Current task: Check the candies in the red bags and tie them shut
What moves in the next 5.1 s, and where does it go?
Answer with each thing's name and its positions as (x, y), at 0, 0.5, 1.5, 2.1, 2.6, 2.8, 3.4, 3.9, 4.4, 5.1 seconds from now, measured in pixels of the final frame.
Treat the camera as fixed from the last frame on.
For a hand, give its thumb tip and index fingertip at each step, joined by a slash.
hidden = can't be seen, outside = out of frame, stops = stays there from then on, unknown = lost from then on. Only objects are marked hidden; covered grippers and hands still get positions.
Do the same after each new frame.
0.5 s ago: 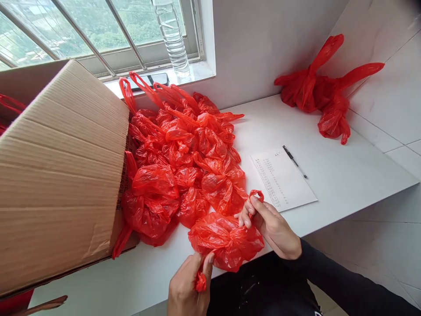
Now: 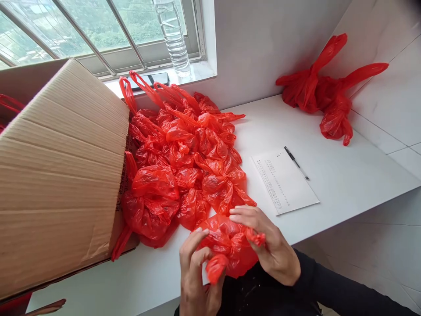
red plastic candy bag: (227, 246) (227, 245) (227, 242) (227, 241) (227, 240) (228, 244) (231, 246) (229, 239) (228, 233) (183, 180)
left hand: (213, 260)/(214, 255) (228, 250)/(224, 225) (227, 245)/(225, 221) (227, 245)/(226, 222) (223, 246)/(223, 225) (210, 258)/(219, 239) (199, 257)/(212, 271) (205, 255)/(213, 255) (215, 241)/(215, 231) (197, 193)/(193, 172)
right hand: (249, 235)/(231, 220) (236, 247)/(225, 223) (234, 243)/(224, 219) (234, 243)/(224, 219) (236, 247)/(225, 221) (248, 232)/(234, 220) (256, 204)/(258, 224) (254, 201)/(250, 218) (261, 206)/(251, 197) (257, 206)/(248, 203)

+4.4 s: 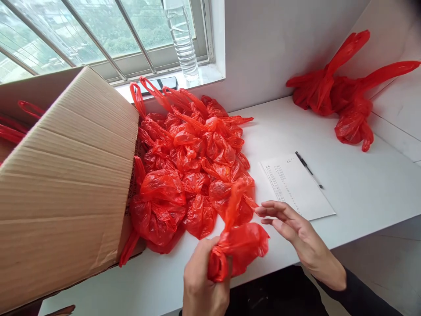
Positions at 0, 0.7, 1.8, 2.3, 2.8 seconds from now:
red plastic candy bag: (238, 246) (192, 187) (203, 185) stops
left hand: (224, 253)/(224, 242) (205, 200)/(202, 179) (212, 192)/(199, 176) stops

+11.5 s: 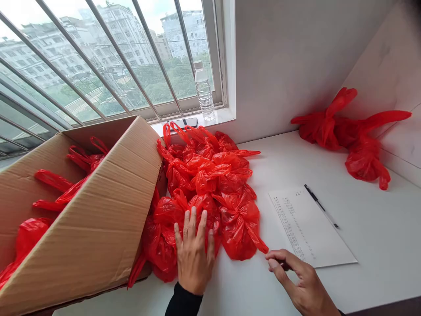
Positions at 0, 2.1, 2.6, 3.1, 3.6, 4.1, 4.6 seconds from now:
red plastic candy bag: (366, 163) hidden (320, 178) (309, 176) (202, 288) (230, 289) (260, 276)
left hand: (206, 231)/(203, 212) (220, 263)/(225, 247) (218, 270)/(218, 251) (217, 272)/(215, 254) (215, 293)/(209, 268) (234, 286)/(212, 266) (223, 288)/(224, 291)

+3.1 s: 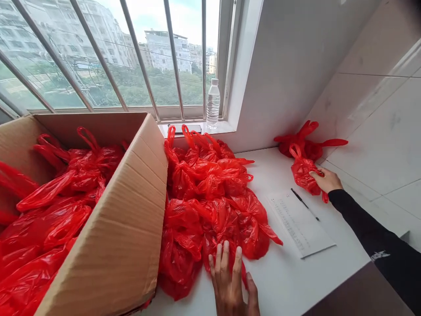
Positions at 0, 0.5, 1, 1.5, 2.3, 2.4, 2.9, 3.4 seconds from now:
red plastic candy bag: (306, 174) (280, 246) (291, 252) (296, 250) (330, 268) (337, 276) (356, 295) outside
left hand: (238, 271)/(239, 250) (254, 282)/(246, 256) (268, 272)/(253, 251) (254, 281)/(257, 283) (286, 289)/(286, 270) (279, 288)/(282, 280) (290, 296)/(295, 289) (293, 307)/(282, 280)
right hand: (310, 166)/(310, 166) (290, 247)/(286, 240) (293, 268)/(281, 262) (302, 245)/(300, 247) (320, 283)/(316, 272) (322, 269)/(325, 273) (314, 283)/(314, 283) (318, 287)/(309, 267)

